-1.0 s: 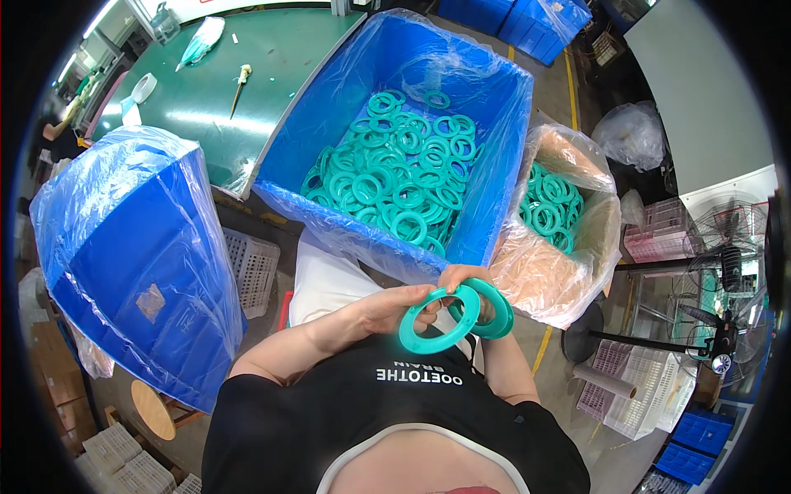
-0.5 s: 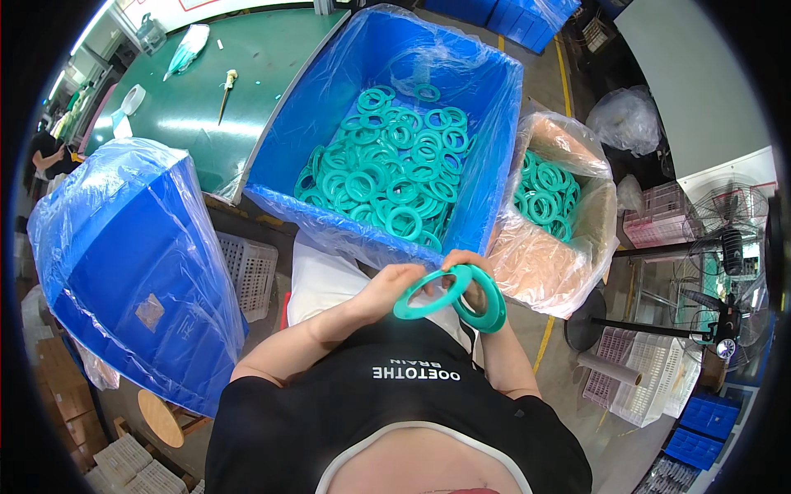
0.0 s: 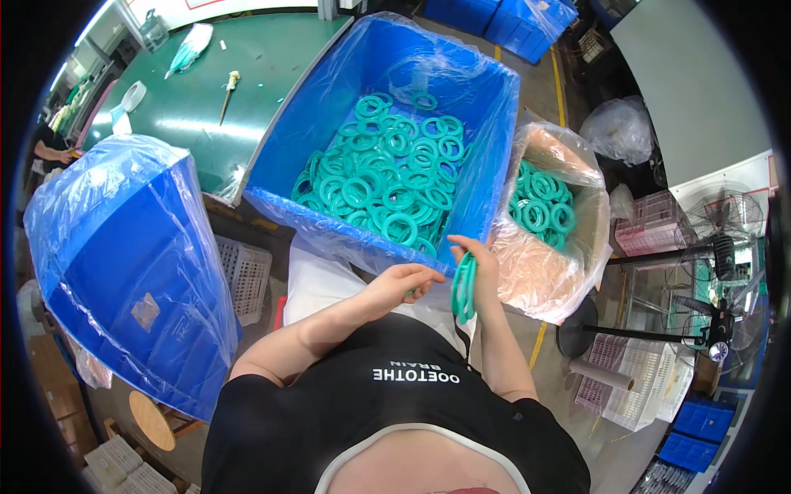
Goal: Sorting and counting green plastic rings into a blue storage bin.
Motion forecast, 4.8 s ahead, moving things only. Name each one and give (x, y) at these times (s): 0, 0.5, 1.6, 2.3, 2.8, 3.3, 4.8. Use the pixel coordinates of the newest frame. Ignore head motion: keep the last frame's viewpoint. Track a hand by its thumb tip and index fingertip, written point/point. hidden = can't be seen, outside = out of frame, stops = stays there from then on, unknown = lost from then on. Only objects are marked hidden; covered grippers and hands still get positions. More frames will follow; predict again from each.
bunch of green plastic rings: (463, 288) (432, 299) (480, 283) (446, 296) (439, 289) (439, 280) (443, 303)
left hand: (429, 275)/(435, 283) (420, 272)/(427, 276) (412, 256)/(418, 263) (423, 281)/(419, 276) (410, 276)/(411, 267) (409, 266)/(409, 268) (418, 275)/(428, 286)
right hand: (457, 248)/(458, 238) (431, 273)/(423, 251) (456, 254)/(442, 263) (403, 296)/(416, 311) (413, 281)/(403, 296) (415, 276)/(404, 284) (428, 263)/(415, 265)

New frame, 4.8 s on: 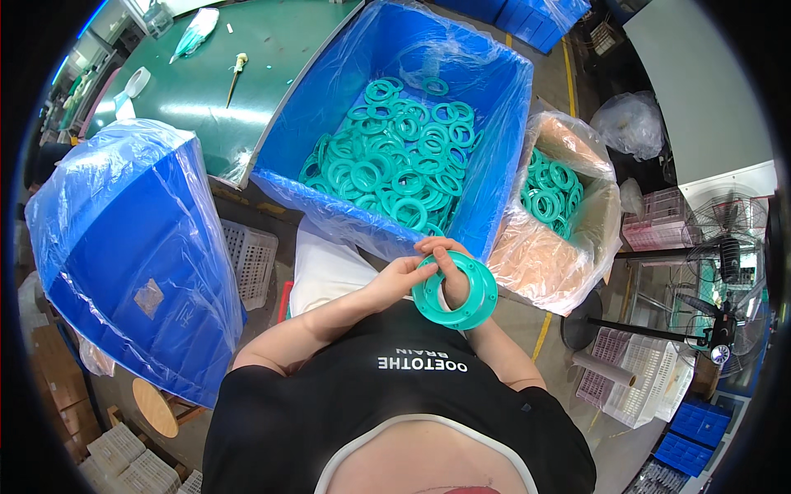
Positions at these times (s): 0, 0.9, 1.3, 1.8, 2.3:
bunch of green plastic rings: (455, 290) (525, 316) (503, 302) (485, 298) (473, 286)
left hand: (431, 261)/(440, 272) (485, 240)/(465, 245) (458, 266)/(462, 269) (461, 269)/(472, 282) (441, 264)/(438, 258)
right hand: (442, 249)/(429, 251) (536, 268)/(520, 274) (531, 259)/(500, 260) (508, 253)/(482, 256) (479, 241)/(465, 247)

